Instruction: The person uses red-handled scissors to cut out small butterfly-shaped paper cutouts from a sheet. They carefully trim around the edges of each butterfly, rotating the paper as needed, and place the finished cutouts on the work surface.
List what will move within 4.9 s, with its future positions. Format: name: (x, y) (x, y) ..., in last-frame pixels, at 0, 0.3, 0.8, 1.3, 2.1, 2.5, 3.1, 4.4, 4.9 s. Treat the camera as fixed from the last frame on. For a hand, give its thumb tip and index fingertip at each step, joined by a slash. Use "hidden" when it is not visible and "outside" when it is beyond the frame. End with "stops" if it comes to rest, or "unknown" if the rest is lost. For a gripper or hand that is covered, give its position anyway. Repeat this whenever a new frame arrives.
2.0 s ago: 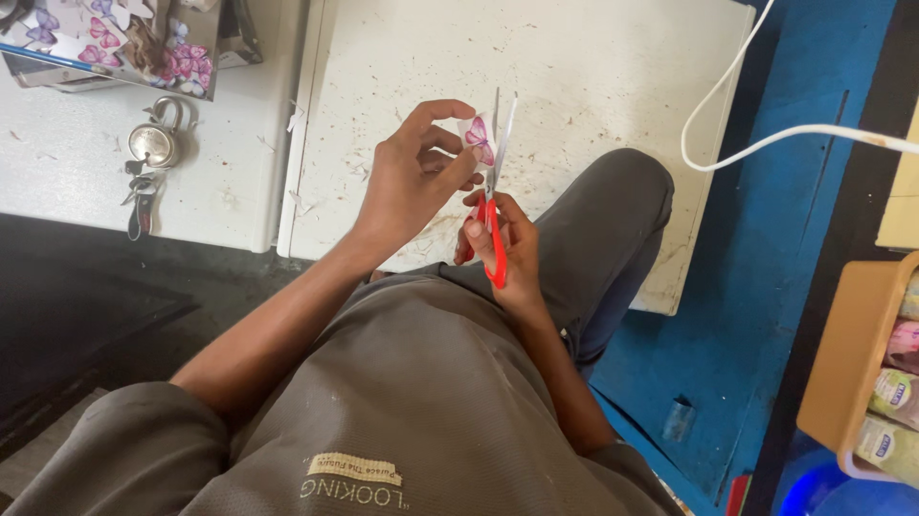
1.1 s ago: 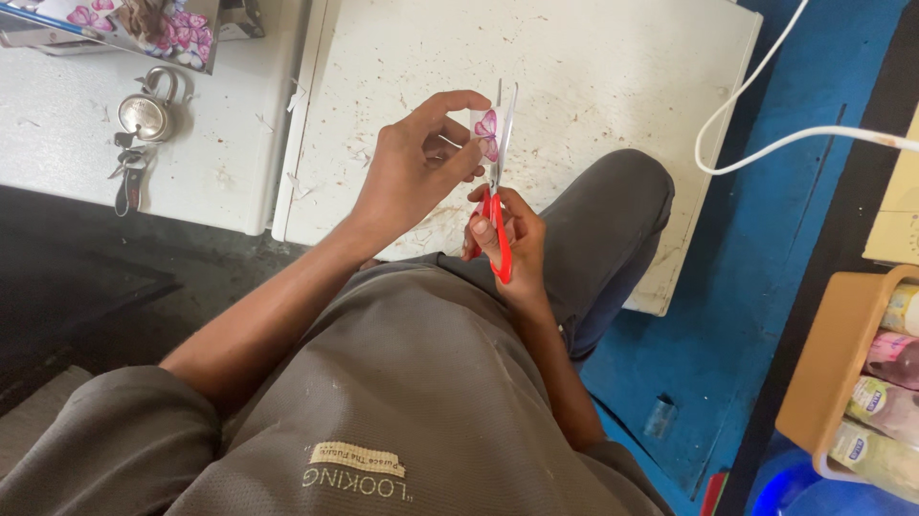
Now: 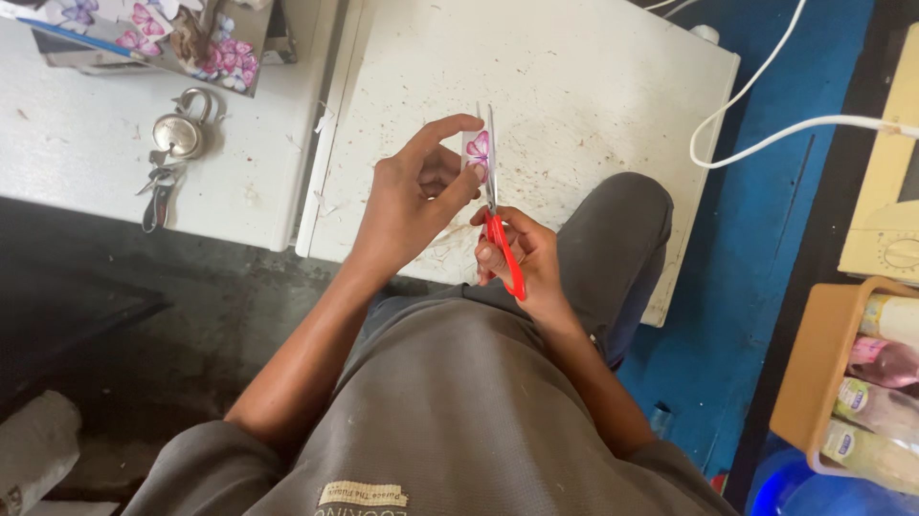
red-handled scissors: (491, 202) (495, 206) (495, 215) (502, 228) (504, 228) (511, 229) (517, 225) (502, 228) (506, 230)
pink butterfly paper cutout: (477, 151) (480, 154) (496, 164) (505, 186) (494, 195) (504, 197) (510, 199) (493, 202) (497, 203)
left hand: (476, 172)/(476, 126) (481, 178)/(482, 130) (489, 188)/(491, 136) (498, 188)/(503, 159) (486, 190)/(487, 170) (494, 194)/(492, 172) (501, 200)/(485, 176) (487, 193)/(495, 164) (489, 198)/(484, 168)
right hand: (482, 248)/(477, 222) (481, 251)/(476, 225) (476, 260)/(477, 228) (486, 284)/(476, 240) (507, 297)/(478, 236) (513, 300)/(479, 235) (520, 295)/(482, 231) (505, 296)/(477, 238) (514, 299)/(478, 239)

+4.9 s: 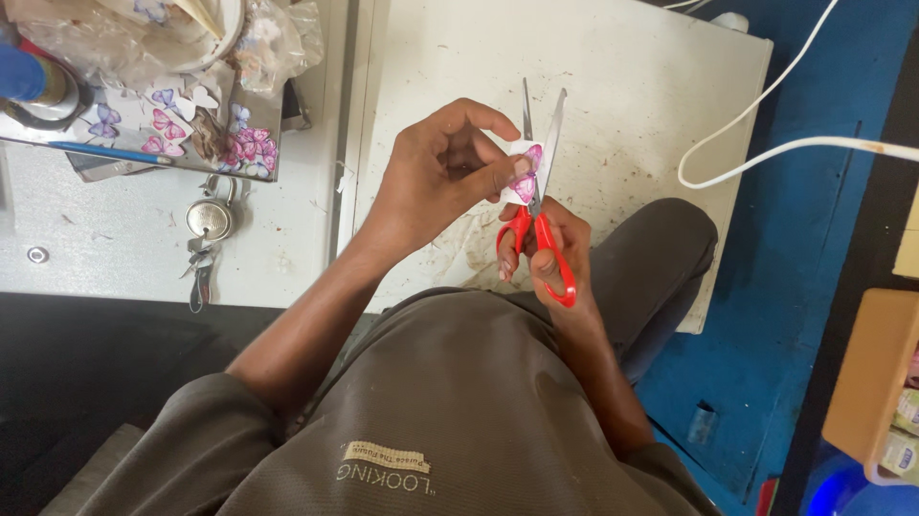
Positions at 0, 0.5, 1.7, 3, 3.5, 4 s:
red-handled scissors: (536, 201) (536, 200) (524, 179) (517, 185) (519, 186) (524, 190)
pink butterfly paper cutout: (524, 171) (528, 172) (516, 151) (500, 155) stops
left hand: (516, 165)/(509, 137) (523, 170)/(506, 147) (508, 150)/(490, 129) (492, 152)/(481, 129) (492, 150)/(484, 126) (495, 154)/(493, 126)
right hand: (550, 263)/(507, 218) (545, 256)/(506, 211) (524, 229)/(497, 203) (512, 232)/(498, 210) (513, 234)/(497, 209) (513, 241)/(502, 214)

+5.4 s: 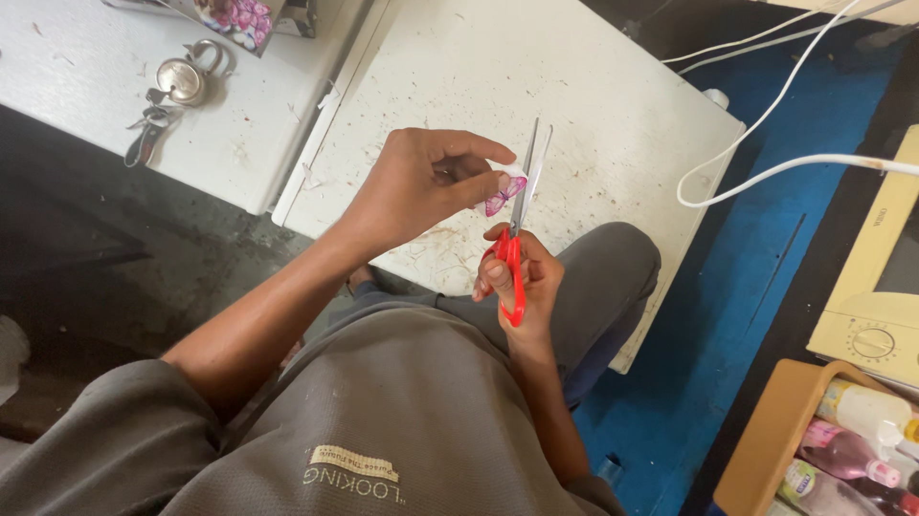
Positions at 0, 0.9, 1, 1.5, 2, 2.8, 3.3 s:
pink butterfly paper cutout: (504, 189) (503, 168) (505, 166) (502, 150) (510, 169) (498, 166) (493, 161)
left hand: (499, 181)/(508, 159) (500, 158)/(501, 140) (502, 156)/(502, 139) (495, 163)/(484, 135) (502, 179)/(485, 160) (489, 176)/(475, 137) (485, 170)/(478, 136)

